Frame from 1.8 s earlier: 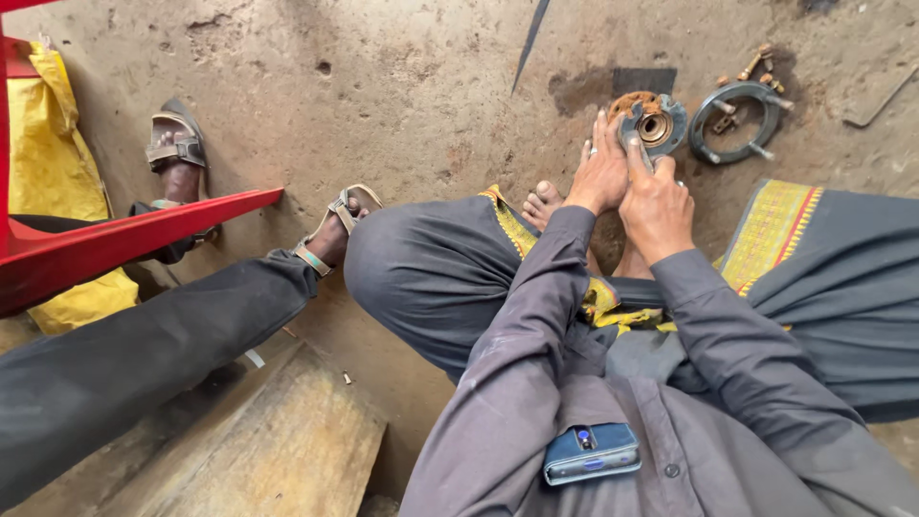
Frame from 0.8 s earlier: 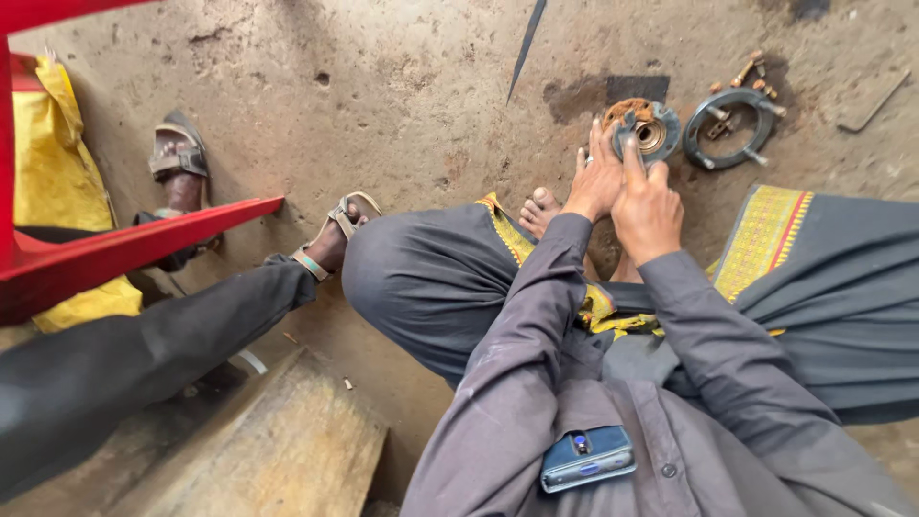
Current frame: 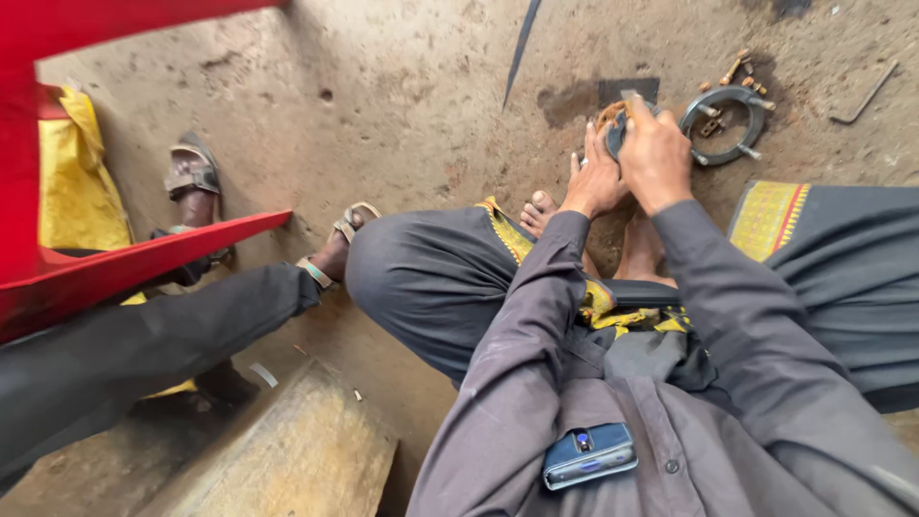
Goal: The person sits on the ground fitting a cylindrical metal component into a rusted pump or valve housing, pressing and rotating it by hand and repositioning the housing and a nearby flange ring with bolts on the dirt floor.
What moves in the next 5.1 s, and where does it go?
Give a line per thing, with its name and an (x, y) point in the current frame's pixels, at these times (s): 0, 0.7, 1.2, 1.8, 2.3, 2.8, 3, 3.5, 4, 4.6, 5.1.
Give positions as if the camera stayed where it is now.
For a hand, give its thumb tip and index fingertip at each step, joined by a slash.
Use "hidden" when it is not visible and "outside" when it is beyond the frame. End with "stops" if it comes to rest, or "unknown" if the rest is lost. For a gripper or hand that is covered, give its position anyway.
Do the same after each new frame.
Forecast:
round rusty metal pump housing: (623, 126) (637, 126) (638, 132) stops
flat metal scraper blade: (630, 99) (628, 134) (628, 137) (625, 130) (627, 127) (624, 123) (625, 128) (626, 129) (628, 135) stops
left hand: (656, 171)/(618, 110) (632, 144)/(601, 112) (649, 152)/(602, 115) (645, 155)/(607, 120) (645, 161)/(608, 126) stops
right hand: (631, 129)/(636, 93) (630, 165)/(631, 130) (632, 168)/(626, 127) (630, 169)/(626, 130) (630, 172)/(629, 129) (622, 161)/(625, 124) (626, 171)/(627, 131) stops

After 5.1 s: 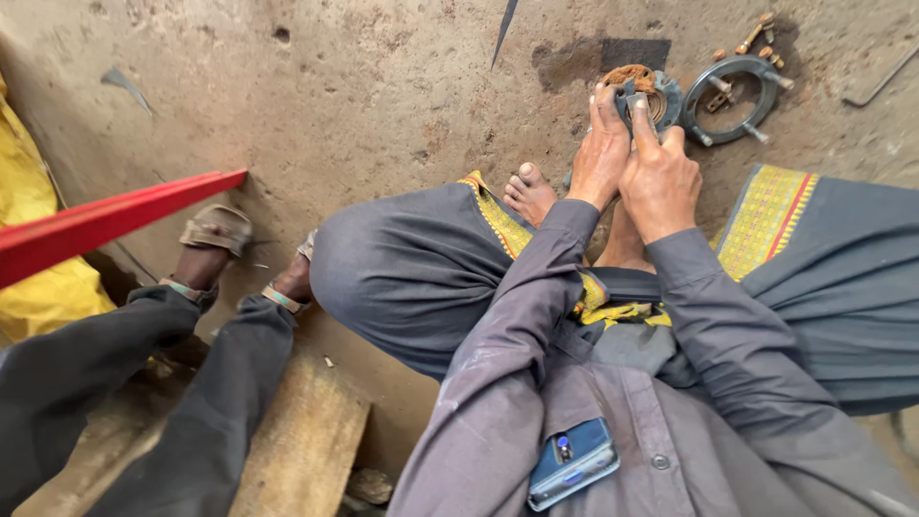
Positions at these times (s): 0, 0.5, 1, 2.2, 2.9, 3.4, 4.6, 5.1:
flat metal scraper blade: (638, 102) (634, 96) (634, 89) (661, 78) (658, 82) (662, 89) (665, 95) (779, 94)
left hand: (647, 129)/(607, 84) (644, 126)/(607, 86) (641, 126)/(605, 83) (654, 132)/(604, 70) (652, 135)/(607, 74) (655, 135)/(609, 75) (659, 135)/(611, 72) (666, 130)/(612, 44)
right hand: (633, 141)/(638, 90) (626, 133)/(635, 88) (628, 135)/(632, 91) (670, 133)/(666, 84) (669, 133)/(662, 84) (664, 135)/(660, 86) (669, 130)/(661, 85) (771, 128)/(785, 87)

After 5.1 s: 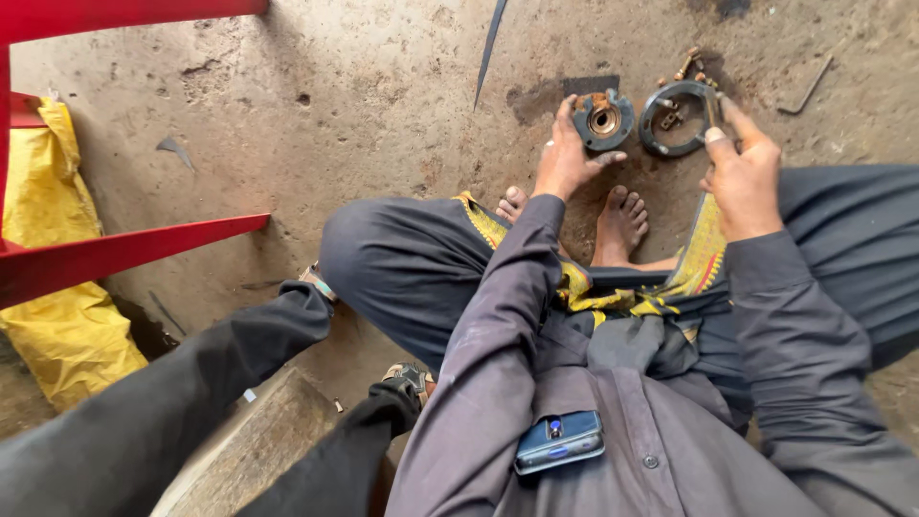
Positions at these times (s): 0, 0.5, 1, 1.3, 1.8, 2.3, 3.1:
round rusty metal pump housing: (602, 121) (585, 104) (582, 94) (582, 95) (584, 96) (602, 125) (506, 115)
flat metal scraper blade: (712, 112) (666, 132) (647, 133) (646, 134) (647, 134) (653, 133) (650, 122)
left hand: (626, 153)/(569, 89) (604, 131)/(563, 76) (599, 120)/(562, 64) (599, 118)/(562, 65) (599, 122)/(563, 76) (611, 158)/(597, 88) (484, 114)/(478, 97)
right hand: (711, 139)/(717, 107) (664, 152)/(668, 130) (646, 151)/(651, 125) (646, 153)/(650, 127) (647, 153)/(653, 127) (654, 151)/(660, 127) (649, 142)/(661, 114)

